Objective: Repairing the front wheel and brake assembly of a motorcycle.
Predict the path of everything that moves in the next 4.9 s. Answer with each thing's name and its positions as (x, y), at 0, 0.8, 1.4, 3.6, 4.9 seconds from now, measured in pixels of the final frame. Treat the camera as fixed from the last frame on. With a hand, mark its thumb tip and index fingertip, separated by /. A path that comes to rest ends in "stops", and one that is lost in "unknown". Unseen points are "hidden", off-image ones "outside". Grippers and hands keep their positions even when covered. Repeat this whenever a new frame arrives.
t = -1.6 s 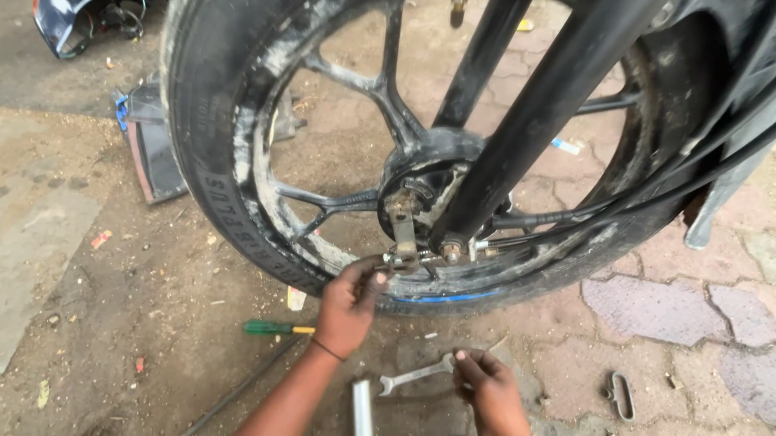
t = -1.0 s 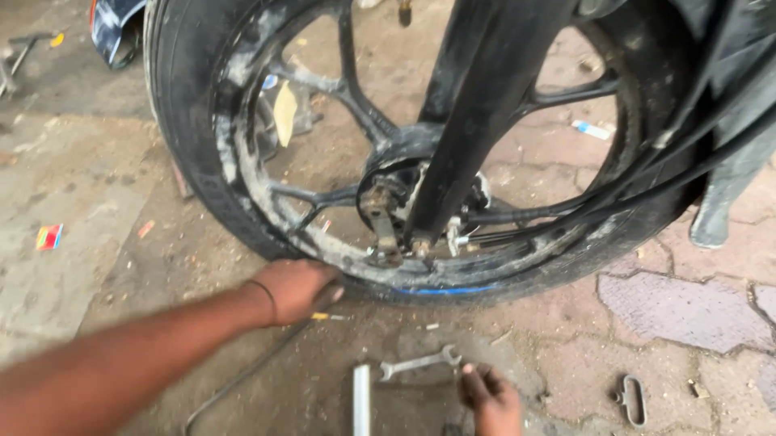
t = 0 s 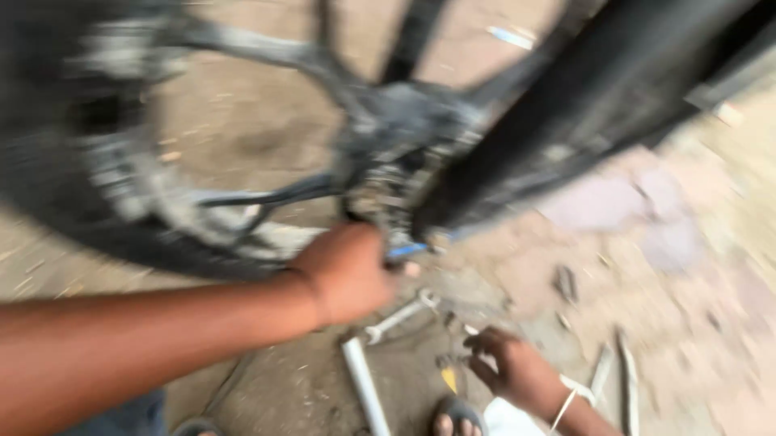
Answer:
left hand: (412, 275)/(372, 276) (310, 228)/(285, 209) (314, 220)/(310, 193) outside (316, 277)/(317, 252)
right hand: (473, 364)/(466, 346) (476, 399)/(478, 382) outside outside/(247, 422) (353, 262)/(354, 248)

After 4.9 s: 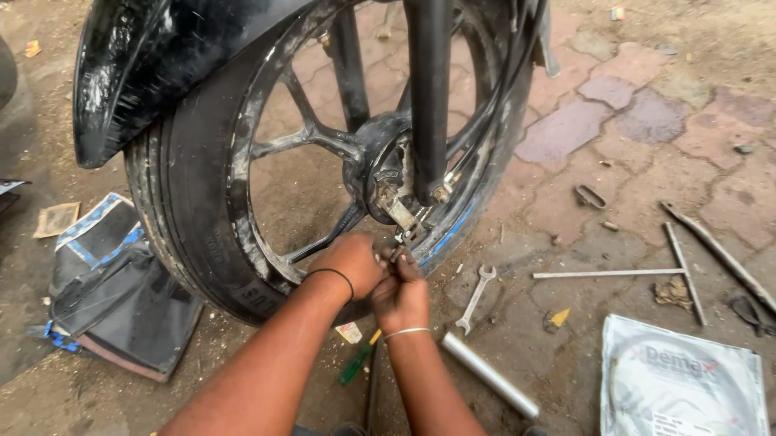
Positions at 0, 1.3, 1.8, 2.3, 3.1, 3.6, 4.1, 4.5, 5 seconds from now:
left hand: (383, 265)/(373, 254) (416, 278)/(389, 266) (387, 266)/(380, 256) (388, 261)/(389, 255) (409, 260)/(403, 254) (414, 249)/(396, 230) (406, 261)/(388, 254) (408, 263)/(394, 259) (405, 263)/(395, 267)
right hand: (402, 258)/(397, 248) (472, 234)/(465, 243) outside (557, 336)/(538, 295) unknown

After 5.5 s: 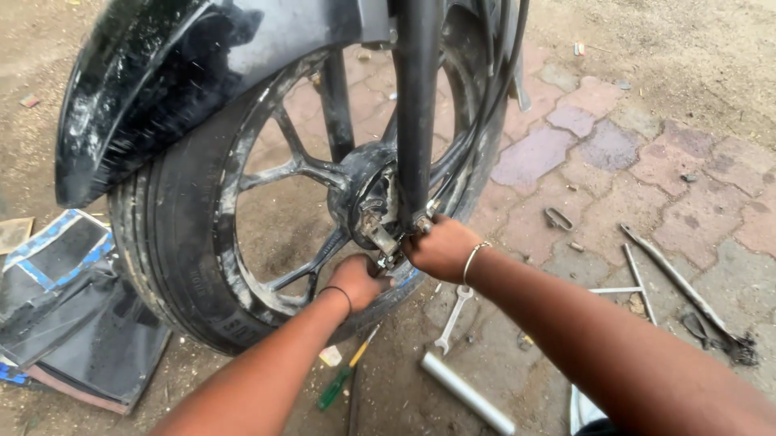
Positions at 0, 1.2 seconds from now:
left hand: (392, 283)/(373, 274) (376, 279)/(377, 286)

